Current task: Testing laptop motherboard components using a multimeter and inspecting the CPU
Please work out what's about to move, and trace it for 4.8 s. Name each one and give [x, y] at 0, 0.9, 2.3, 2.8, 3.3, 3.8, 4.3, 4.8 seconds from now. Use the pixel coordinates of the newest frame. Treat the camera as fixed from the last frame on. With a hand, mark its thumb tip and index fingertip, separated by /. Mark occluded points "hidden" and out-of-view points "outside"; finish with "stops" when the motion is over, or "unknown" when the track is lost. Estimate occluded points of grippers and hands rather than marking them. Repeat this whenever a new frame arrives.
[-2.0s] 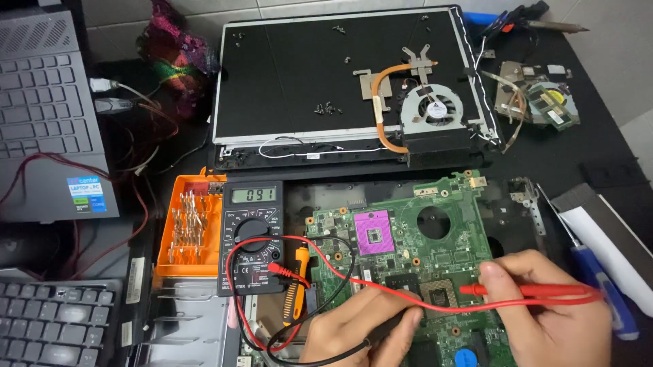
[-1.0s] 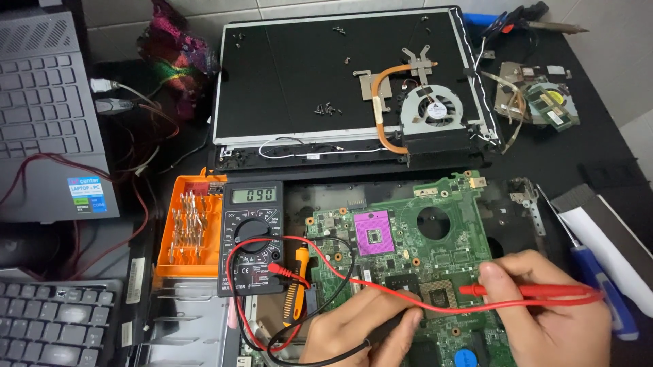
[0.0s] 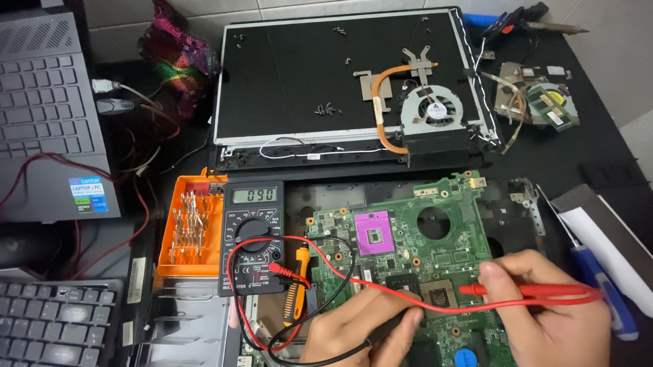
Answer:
black multimeter probe: [389, 325] [388, 326] [395, 337] [400, 344] [406, 350] stops
left hand: [415, 311]/[422, 308] [415, 309]/[423, 307] [426, 319]/[430, 316] [431, 322]/[432, 317] [433, 323]/[436, 325] [433, 324]/[434, 327] [433, 324]/[434, 327] [429, 323]/[433, 320]

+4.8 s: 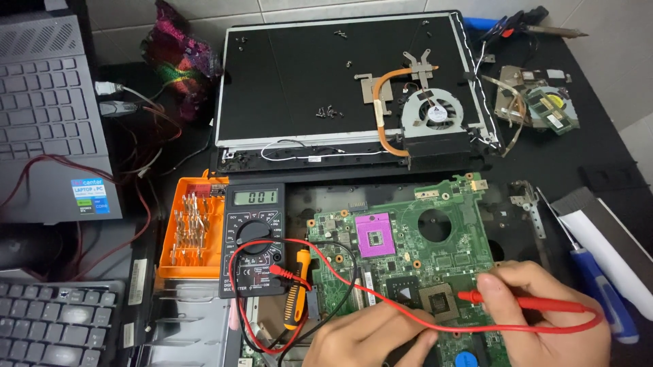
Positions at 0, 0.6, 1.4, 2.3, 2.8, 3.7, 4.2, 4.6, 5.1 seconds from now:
red multimeter probe: [519, 302] [520, 302] [522, 304] [510, 309] stops
right hand: [486, 275]/[481, 289] [484, 277]/[481, 289] [490, 279]/[484, 289] [476, 287]/[471, 303] [470, 289]/[471, 305] stops

